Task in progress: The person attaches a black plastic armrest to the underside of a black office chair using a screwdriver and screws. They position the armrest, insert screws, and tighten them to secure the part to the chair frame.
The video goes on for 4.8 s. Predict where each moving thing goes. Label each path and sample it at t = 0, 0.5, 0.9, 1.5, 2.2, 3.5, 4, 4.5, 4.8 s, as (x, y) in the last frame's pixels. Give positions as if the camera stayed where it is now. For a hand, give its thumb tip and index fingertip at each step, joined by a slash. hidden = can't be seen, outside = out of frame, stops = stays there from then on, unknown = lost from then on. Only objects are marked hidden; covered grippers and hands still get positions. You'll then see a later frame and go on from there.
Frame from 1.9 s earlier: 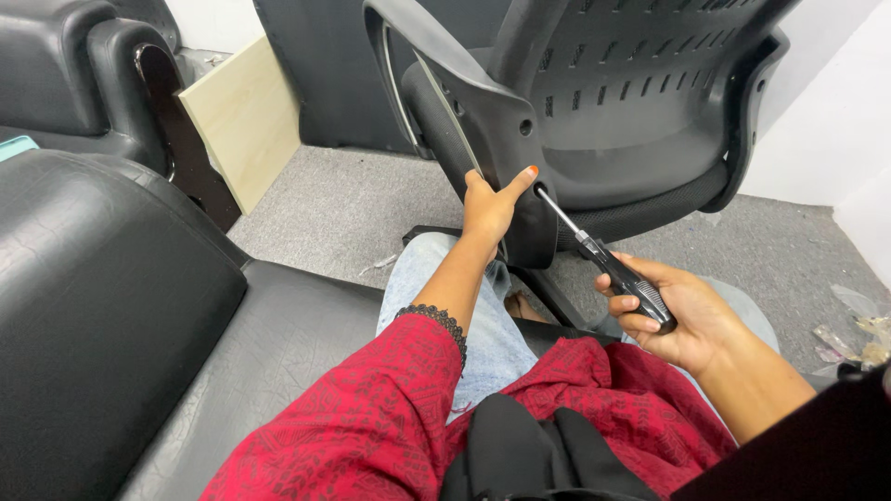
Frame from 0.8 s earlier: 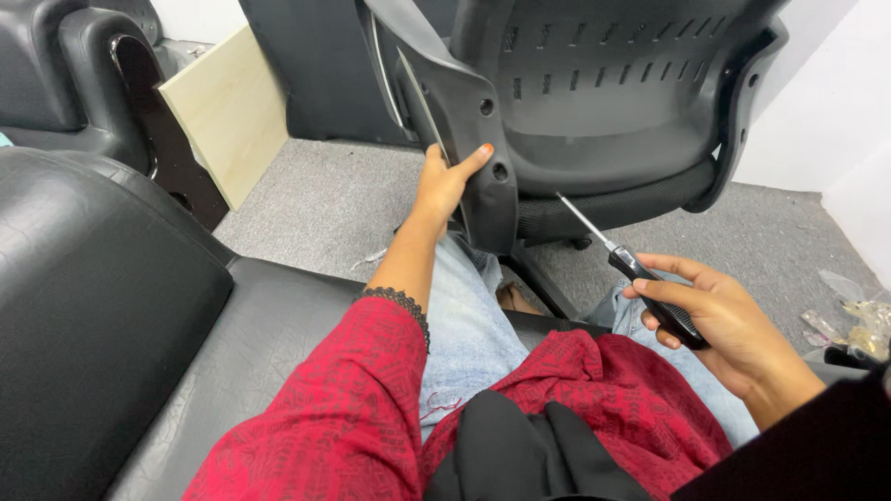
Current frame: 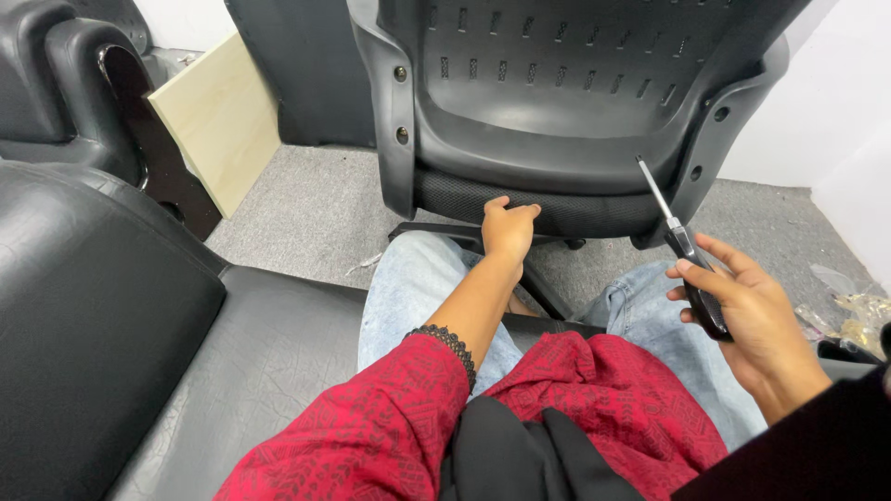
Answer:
black office chair: (546, 118) (550, 112) (543, 112) (534, 109) (532, 119) (516, 128) stops
black-handled Phillips screwdriver: (685, 248) (739, 219) (742, 202) (688, 208) (684, 222) (840, 403) outside outside outside
left hand: (534, 206)/(503, 195) (548, 165)/(537, 175) (540, 160)/(521, 179) (523, 153)/(505, 165) (503, 163)/(498, 181) (811, 341)/(782, 282) (845, 479)/(857, 453) (821, 480)/(833, 458) (823, 480)/(832, 455)
right hand: (689, 268)/(691, 239) (712, 236)/(723, 222) (685, 200)/(722, 208) (638, 209)/(668, 213) (629, 226)/(666, 229) (807, 417)/(817, 416) outside (853, 479)/(875, 482) (834, 449)/(851, 435)

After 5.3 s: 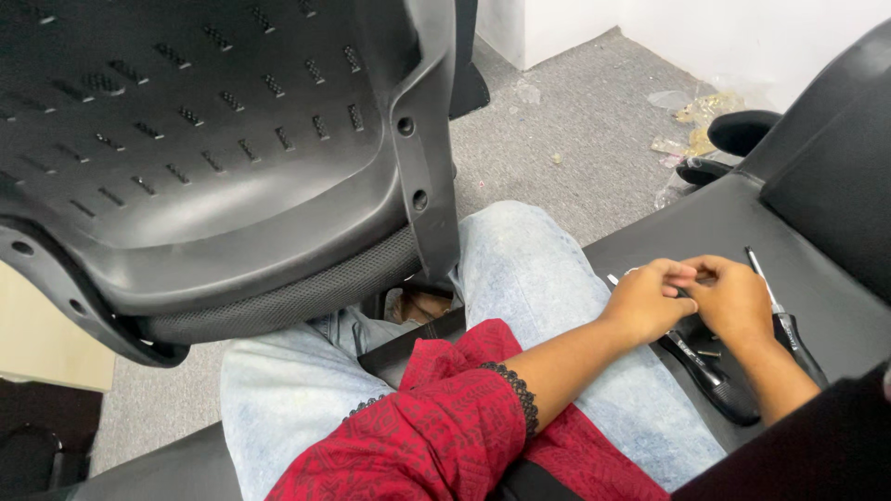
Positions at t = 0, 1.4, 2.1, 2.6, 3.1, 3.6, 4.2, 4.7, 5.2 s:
black office chair: (223, 202) (216, 163) (215, 151) (209, 143) (224, 147) (237, 155) (231, 158) (233, 156) (220, 156)
left hand: (693, 307)/(687, 275) (435, 113)/(406, 86) (414, 98)/(405, 85) (411, 93)/(397, 87) (408, 94)/(397, 98) (402, 97)/(392, 99) (405, 102)/(396, 96) (413, 105)/(410, 102) (407, 105)/(403, 90)
right hand: (682, 280)/(683, 269) (427, 100)/(425, 95) (434, 48)/(454, 21) outside (418, 4)/(445, 13) (467, 20)/(492, 35) (453, 6)/(474, 44) (459, 12)/(472, 48) (434, 14)/(454, 50)

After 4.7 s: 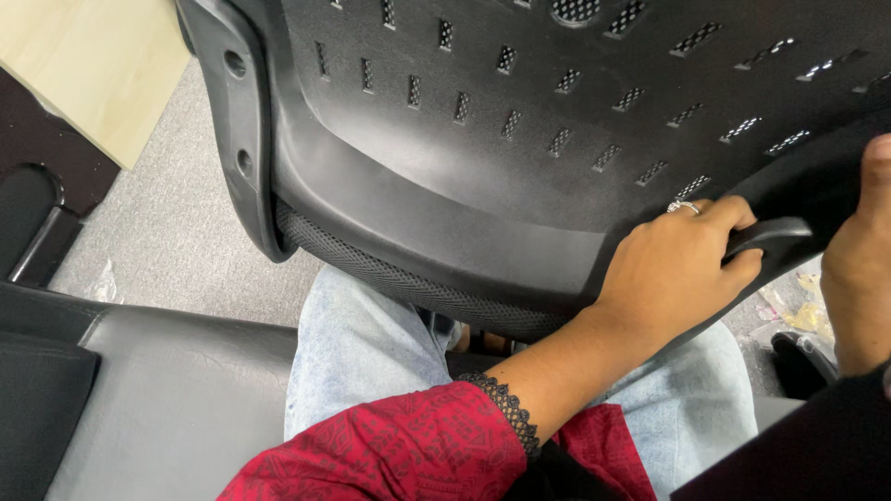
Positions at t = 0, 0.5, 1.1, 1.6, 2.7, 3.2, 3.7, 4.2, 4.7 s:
left hand: (757, 252)/(740, 232) (753, 247)/(751, 217) (752, 258)/(753, 227) (757, 261)/(755, 234) (763, 284)/(719, 259) (749, 284)/(709, 277) (750, 279)/(706, 246) (753, 277)/(700, 249) (755, 281)/(710, 257)
right hand: (878, 162)/(826, 194) (871, 158)/(825, 197) (868, 169)/(827, 208) (864, 172)/(831, 206) (850, 168)/(847, 176) (849, 173)/(858, 168) outside outside (885, 206)/outside

